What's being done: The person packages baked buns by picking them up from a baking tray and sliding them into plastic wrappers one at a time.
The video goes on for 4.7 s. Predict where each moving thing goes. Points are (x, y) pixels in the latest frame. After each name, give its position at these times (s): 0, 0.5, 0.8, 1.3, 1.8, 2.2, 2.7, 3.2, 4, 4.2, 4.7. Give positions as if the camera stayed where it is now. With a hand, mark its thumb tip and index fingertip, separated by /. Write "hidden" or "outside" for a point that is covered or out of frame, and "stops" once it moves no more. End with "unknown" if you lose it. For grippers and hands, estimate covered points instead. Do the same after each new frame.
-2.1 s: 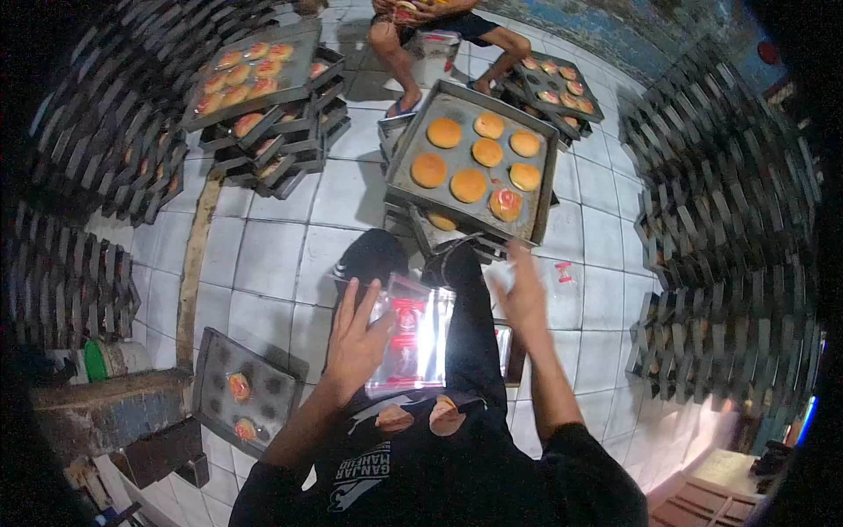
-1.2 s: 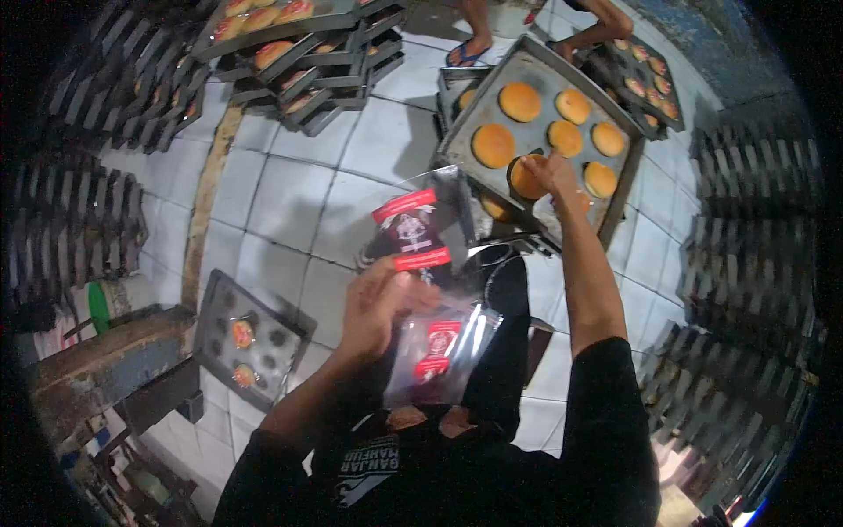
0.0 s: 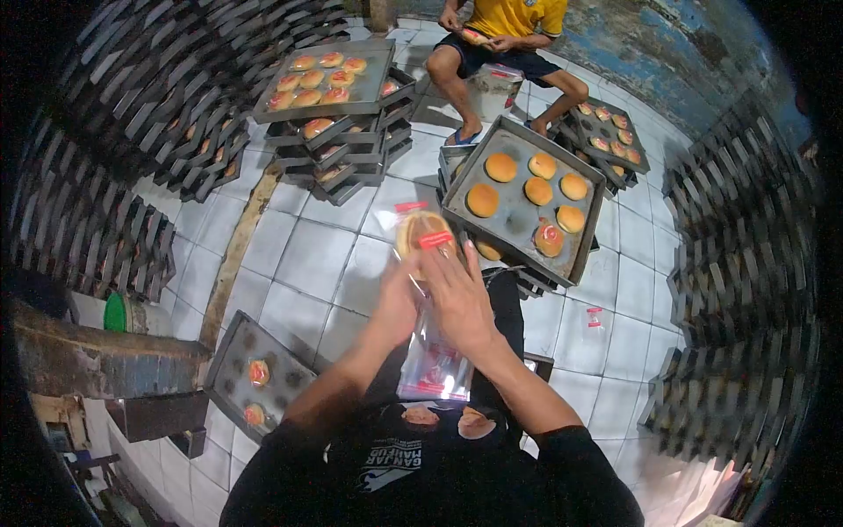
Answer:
round golden bun: (424, 237) (431, 236) (419, 250) (414, 254) (448, 273) (438, 288) (426, 286) (457, 259) (516, 220) stops
clear wrapper with red label: (421, 227) (432, 234) (418, 248) (414, 251) (448, 270) (438, 284) (427, 283) (457, 256) (516, 218) stops
clear wrapper with red label: hidden hidden hidden hidden hidden hidden hidden hidden (453, 331) (446, 312) (448, 298)
left hand: (408, 248)/(430, 240) (386, 219)/(429, 212) (370, 237)/(408, 228) (376, 233)/(410, 228) (413, 247)/(430, 248) (393, 234)/(404, 247) (386, 242)/(398, 252) (409, 259)/(420, 249) (430, 343)/(427, 343) (420, 333)/(412, 339) (417, 286)/(421, 280)
right hand: (430, 289)/(422, 258) (410, 355)/(416, 351) (413, 308)/(424, 306) (425, 354)/(445, 353) (472, 249)/(468, 252) (478, 239)/(477, 263) (473, 233)/(478, 256) (488, 283)/(482, 295) (490, 320)/(493, 300) (479, 325)/(481, 315) (521, 276)/(512, 277)

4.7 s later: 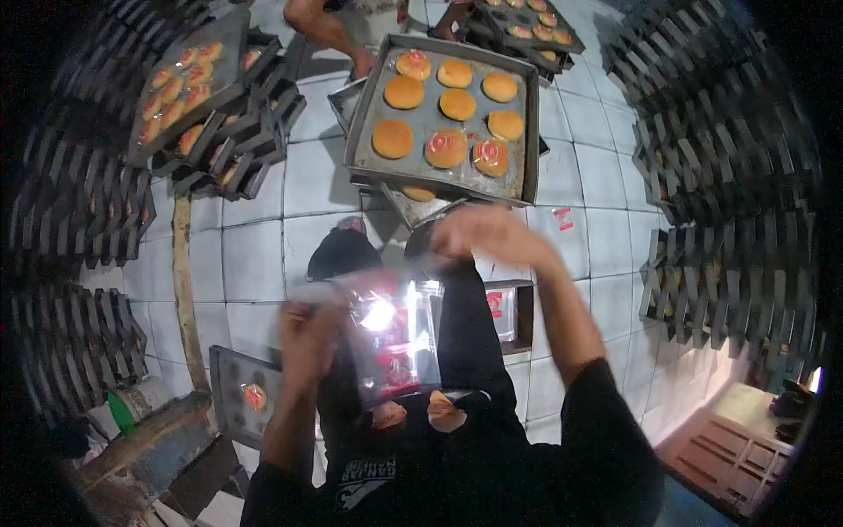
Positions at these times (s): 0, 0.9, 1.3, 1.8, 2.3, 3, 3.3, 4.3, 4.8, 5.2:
round golden bun: (504, 125) (511, 133) (420, 212) (329, 257) (322, 211) (307, 226) (328, 226) (308, 227) (362, 254) (369, 226)
clear wrapper with red label: (375, 300) (307, 219) (335, 172) (343, 180) (352, 175) (333, 203) (348, 208) (322, 214) (374, 239) (380, 213)
left hand: (332, 303)/(337, 290) (305, 250)/(323, 250) (296, 222)/(310, 216) (290, 246)/(315, 230) (272, 232)/(294, 199) (237, 260)/(272, 224) (259, 246)/(293, 219) (237, 267)/(264, 232) (271, 289)/(307, 263) (288, 253)/(296, 240)
right hand: (453, 250)/(445, 247) (523, 135)/(521, 123) (421, 257)/(429, 213) (341, 325)/(311, 291) (331, 285)/(298, 260) (368, 458)/(383, 433) (332, 376)/(345, 363) (339, 345)/(350, 333) (348, 337)/(341, 320) (344, 247)/(346, 226)

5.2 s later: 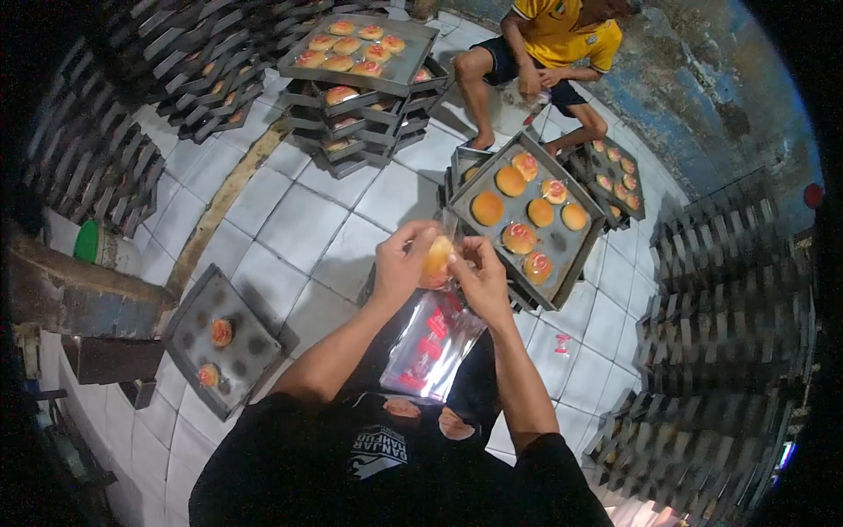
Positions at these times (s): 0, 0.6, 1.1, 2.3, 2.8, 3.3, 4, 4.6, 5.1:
round golden bun: (436, 260) (431, 278) (424, 282) (236, 357) stops
round golden bun: (487, 208) (487, 208) (487, 208) (487, 208) (487, 208) (487, 208) (503, 202) (450, 274) (427, 241)
clear wrapper with red label: (436, 257) (431, 275) (425, 281) (236, 357) stops
clear wrapper with red label: hidden hidden hidden (442, 321) (436, 340) (433, 248) (429, 228) (449, 251) (432, 236)
left hand: (432, 231)/(435, 228) (414, 218)/(428, 226) (398, 273)/(403, 282) (427, 316)/(416, 307) (426, 337)/(439, 323) (438, 266)/(438, 273) (418, 234)/(426, 237) (448, 239)/(467, 242) (412, 226)/(437, 222)
right hand: (458, 255)/(466, 243) (488, 251)/(482, 267) (450, 304)/(440, 310) (465, 314)/(468, 301) (460, 337)/(479, 303) (541, 275)/(549, 274) (499, 207)/(509, 201) (453, 302)/(467, 270) (439, 277)/(440, 245)

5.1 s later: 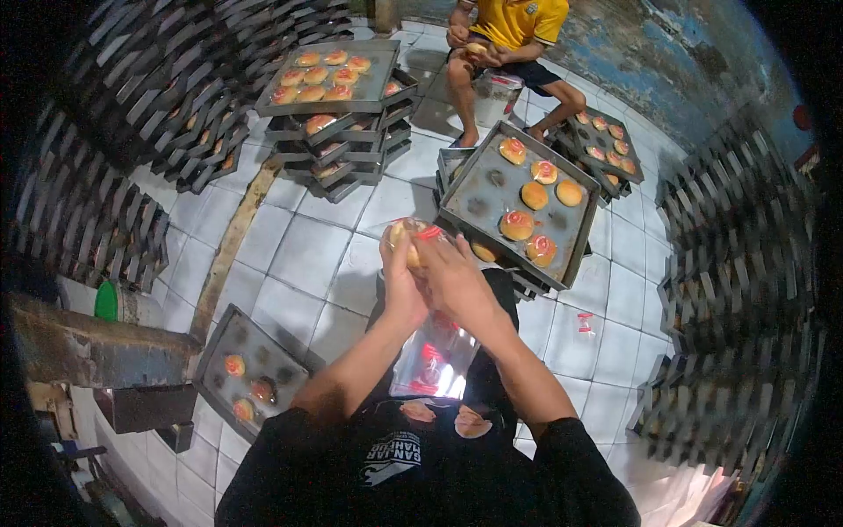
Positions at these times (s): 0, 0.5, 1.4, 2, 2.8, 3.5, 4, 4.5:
round golden bun: (410, 244) (387, 230) (432, 298) (439, 293) (477, 204) stops
clear wrapper with red label: (416, 238) (390, 229) (433, 293) (439, 292) (476, 203) stops
clear wrapper with red label: hidden hidden hidden hidden (443, 333) (437, 332) (450, 228) (425, 227)
left hand: (391, 233)/(417, 223) (351, 224)/(390, 211) (396, 233)/(408, 243) (395, 282)/(401, 292) (424, 340)/(435, 327) (429, 325)/(417, 329) (426, 264)/(431, 265) (407, 244)/(420, 252)
right hand: (425, 276)/(419, 245) (411, 346)/(423, 344) (448, 244)/(452, 253) (461, 305)/(447, 307) (481, 349)/(487, 308) (493, 324)/(490, 320) (533, 229)/(523, 238) (525, 185)/(537, 187)

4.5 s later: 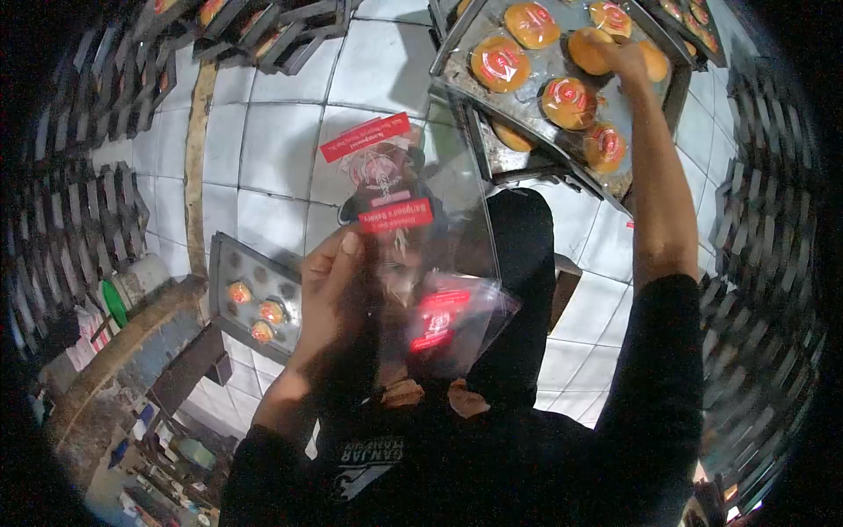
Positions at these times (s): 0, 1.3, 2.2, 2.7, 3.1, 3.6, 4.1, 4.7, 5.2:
round golden bun: (590, 50) (364, 207) (416, 251) (422, 267) (413, 207) (658, 122) stops
clear wrapper with red label: (382, 178) (380, 184) (417, 240) (422, 257) (414, 203) (659, 117) stops
clear wrapper with red label: hidden hidden hidden hidden hidden (446, 374) (434, 399) (378, 260) (378, 255)
left hand: (346, 238)/(381, 231) (291, 327)/(308, 260) (309, 333)/(348, 287) (293, 312)/(333, 302) (326, 294)/(343, 311) (422, 363)/(427, 342) (417, 415)/(428, 397) (348, 274)/(366, 290) (355, 284)/(375, 284)
right hand: (584, 38)/(602, 42) (380, 363)/(323, 348) (411, 366)/(422, 334) (411, 375)/(428, 367) (448, 305)/(440, 315) (591, 312)/(623, 288) (495, 441)/(497, 429) (505, 303)/(535, 269) (501, 307)/(532, 276)

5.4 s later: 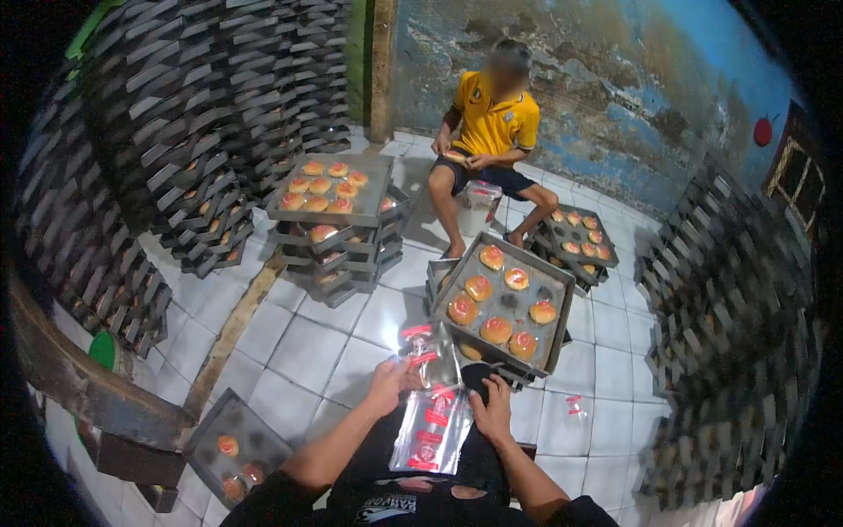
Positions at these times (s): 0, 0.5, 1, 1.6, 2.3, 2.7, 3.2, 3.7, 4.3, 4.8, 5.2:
clear wrapper with red label: (420, 345) (416, 343) (418, 343) (416, 345) (417, 337) (416, 338) (415, 338) (419, 340) (414, 341) (412, 336) (404, 316)
left hand: (408, 356)/(413, 363) (401, 354)/(411, 358) (405, 355)/(410, 364) (402, 355)/(407, 365) (407, 354)/(415, 359) (406, 356)/(412, 361) (404, 354)/(410, 359) (410, 356)/(415, 360) (408, 357)/(411, 362) (403, 354)/(409, 357) (402, 324)/(407, 328)
right hand: (473, 395)/(485, 381) (475, 395)/(486, 382) (479, 393)/(489, 380) (479, 394)/(489, 382) (478, 388)/(488, 377) (480, 387)/(489, 376) (508, 359)/(522, 341) (487, 374)/(493, 365) (494, 348)/(496, 349) (465, 353)/(473, 336) (469, 361)/(475, 340)

